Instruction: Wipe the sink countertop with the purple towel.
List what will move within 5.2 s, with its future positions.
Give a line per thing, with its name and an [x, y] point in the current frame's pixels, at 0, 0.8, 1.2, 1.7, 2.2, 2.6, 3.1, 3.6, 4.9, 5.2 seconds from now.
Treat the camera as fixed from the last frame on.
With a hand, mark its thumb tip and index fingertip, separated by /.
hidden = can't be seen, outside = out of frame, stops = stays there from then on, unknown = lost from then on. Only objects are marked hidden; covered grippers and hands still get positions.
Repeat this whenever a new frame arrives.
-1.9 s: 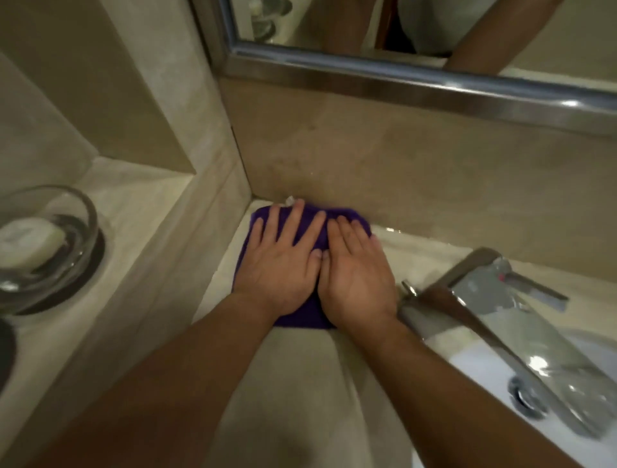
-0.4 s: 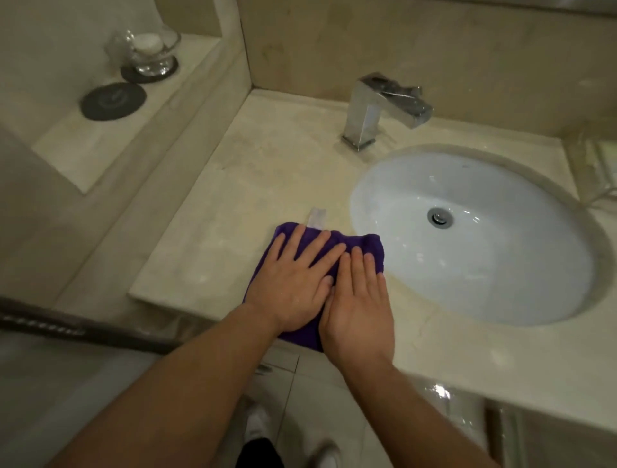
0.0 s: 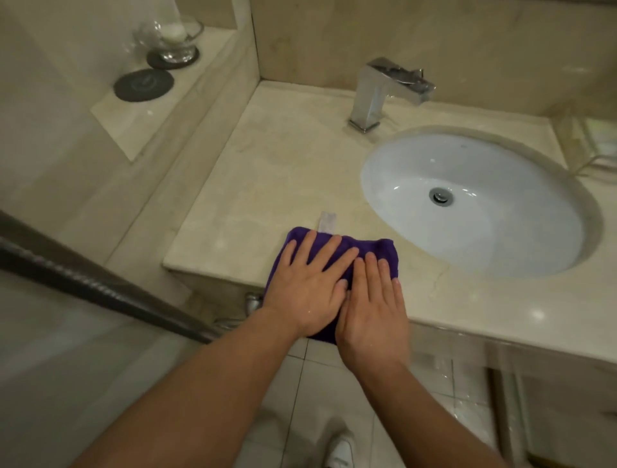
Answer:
purple towel: [335, 280] [496, 309] [492, 299] [501, 295] [487, 274] [495, 259] [502, 242] [548, 166] [516, 118] [501, 116]
left hand: [344, 279]/[352, 245] [523, 295]/[516, 264] [516, 253]/[498, 241] [515, 267]/[493, 277] [494, 263]/[470, 268] [491, 247]/[480, 256] [544, 211]/[496, 224] [547, 139]/[529, 148] [524, 132]/[528, 118] [505, 119]/[504, 112]
right hand: [350, 299]/[363, 262] [529, 312]/[528, 284] [530, 267]/[522, 252] [525, 285]/[519, 280] [532, 252]/[533, 256] [525, 257]/[528, 261] [535, 235]/[532, 243] [564, 152]/[558, 158] [523, 133]/[536, 115] [514, 118]/[512, 113]

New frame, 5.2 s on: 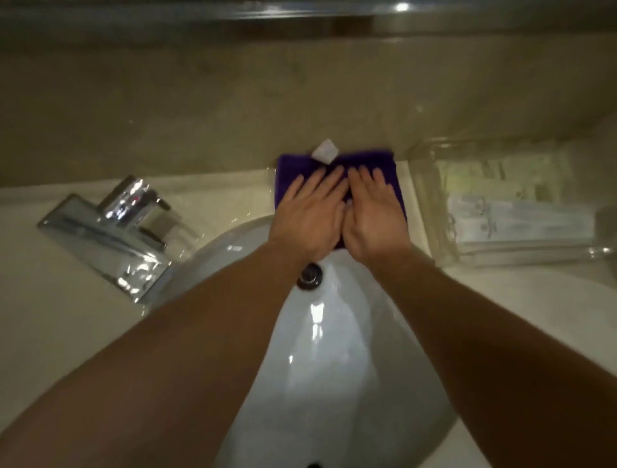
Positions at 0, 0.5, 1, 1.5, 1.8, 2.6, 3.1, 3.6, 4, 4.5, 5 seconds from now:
purple towel: [339, 188] [219, 188] [279, 190] [340, 185] [226, 209] [106, 351] [63, 291] [66, 237] [48, 244] outside [95, 192]
left hand: [342, 199]/[346, 173] [237, 233]/[200, 192] [296, 215]/[287, 175] [345, 210]/[346, 178] [242, 264]/[215, 217] [139, 384]/[86, 345] [56, 266]/[46, 231] [71, 221]/[87, 191] [42, 260]/[50, 219] outside [75, 215]/[87, 179]
right hand: [352, 202]/[356, 174] [209, 220]/[197, 191] [296, 200]/[292, 172] [353, 199]/[351, 169] [232, 248]/[216, 207] [98, 374]/[71, 341] [59, 297]/[53, 240] [40, 249]/[66, 187] [36, 265]/[57, 215] outside [115, 182]/[100, 176]

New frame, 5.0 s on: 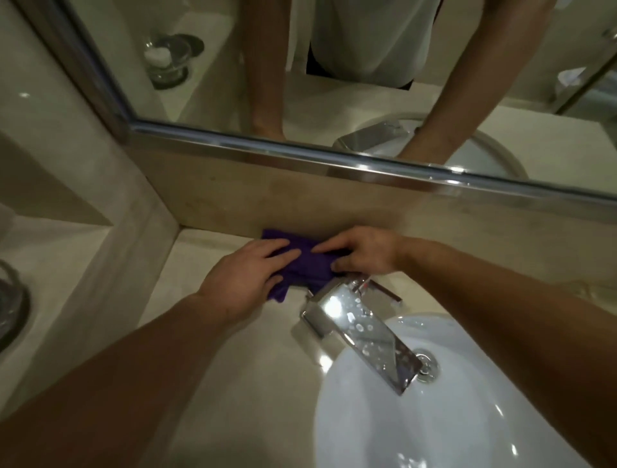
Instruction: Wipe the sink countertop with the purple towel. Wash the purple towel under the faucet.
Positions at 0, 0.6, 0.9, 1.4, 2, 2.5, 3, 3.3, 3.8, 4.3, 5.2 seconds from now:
purple towel: [304, 263] [421, 289] [508, 304] [380, 284] [371, 271] [361, 264] [228, 262] [219, 275] [211, 399] outside outside
left hand: [277, 276]/[294, 249] [345, 273]/[378, 260] [325, 266]/[346, 259] [285, 259]/[311, 248] [322, 307]/[342, 258] [309, 266]/[340, 257] [196, 267]/[218, 243] [201, 307]/[212, 278] [181, 422]/[197, 396] outside outside
right hand: [332, 264]/[313, 253] [466, 293]/[446, 273] [570, 325]/[544, 303] [389, 271]/[410, 266] [395, 297]/[392, 260] [410, 288]/[379, 269] [249, 267]/[259, 258] [245, 288]/[241, 244] [231, 417]/[223, 354] outside outside

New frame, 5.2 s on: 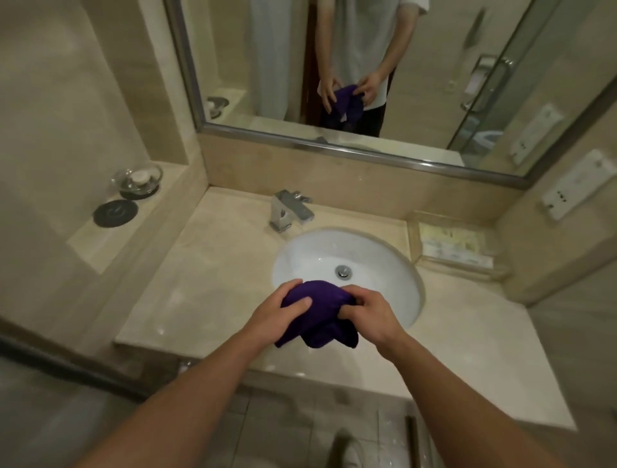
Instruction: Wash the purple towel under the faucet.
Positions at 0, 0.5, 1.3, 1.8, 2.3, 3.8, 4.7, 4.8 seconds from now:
purple towel: [319, 313] [335, 265] [321, 282] [321, 287] [322, 267] [314, 258] [300, 270] [299, 267]
left hand: [312, 299]/[305, 280] [329, 262]/[316, 252] [311, 288]/[302, 281] [308, 281]/[301, 275] [313, 255]/[314, 249] [295, 253]/[298, 248] [297, 272]/[293, 273] [300, 267]/[297, 268]
right hand: [344, 318]/[331, 305] [359, 267]/[350, 251] [306, 200]/[299, 196] [306, 198]/[299, 195] [324, 272]/[320, 257] [322, 254]/[324, 246] [306, 254]/[304, 258] [304, 252]/[302, 258]

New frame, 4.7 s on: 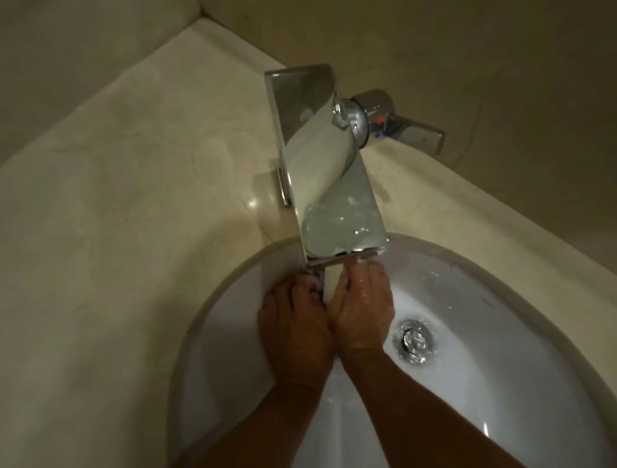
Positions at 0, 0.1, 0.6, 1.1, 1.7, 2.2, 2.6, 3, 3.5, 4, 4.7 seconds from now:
purple towel: [320, 294] [319, 291] [332, 329] [319, 330] [318, 349] [324, 332] [303, 303] [311, 301] [321, 318] [319, 327] [340, 316]
left hand: [312, 294]/[306, 289] [320, 293]/[316, 287] [347, 315]/[338, 294] [340, 276]/[328, 268] [325, 314]/[317, 310] [337, 287]/[331, 288] [371, 295]/[358, 305] [358, 299]/[344, 293] [381, 311]/[363, 314] [354, 292]/[341, 296] [326, 316]/[303, 312]
right hand: [347, 269]/[343, 270] [343, 265]/[338, 270] [348, 299]/[339, 300] [336, 281]/[348, 272] [351, 299]/[335, 300] [354, 272]/[347, 275] [341, 275]/[332, 276] [344, 294]/[344, 292] [350, 316]/[353, 313] [339, 328]/[350, 314] [340, 317]/[359, 310]

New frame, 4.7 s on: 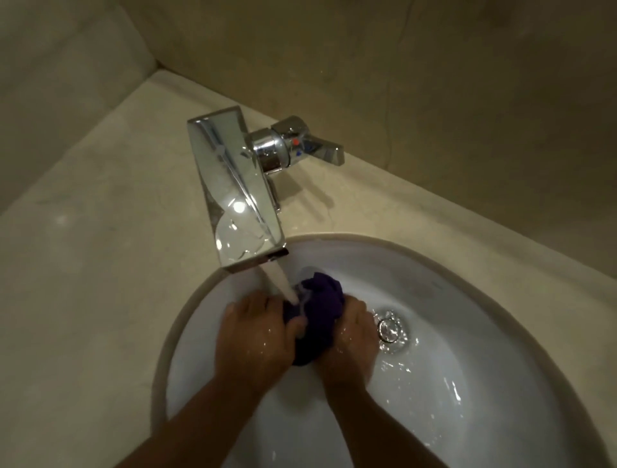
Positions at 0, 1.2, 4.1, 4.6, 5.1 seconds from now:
purple towel: [314, 317] [289, 328] [309, 306] [311, 306] [302, 313]
left hand: [297, 317]/[279, 317] [312, 290]/[294, 297] [314, 309]/[307, 301] [305, 289]/[304, 288] [300, 282]/[306, 272]
right hand: [317, 318]/[333, 308] [325, 308]/[326, 314] [315, 279]/[316, 275] [309, 300]/[316, 295] [314, 279]/[314, 278]

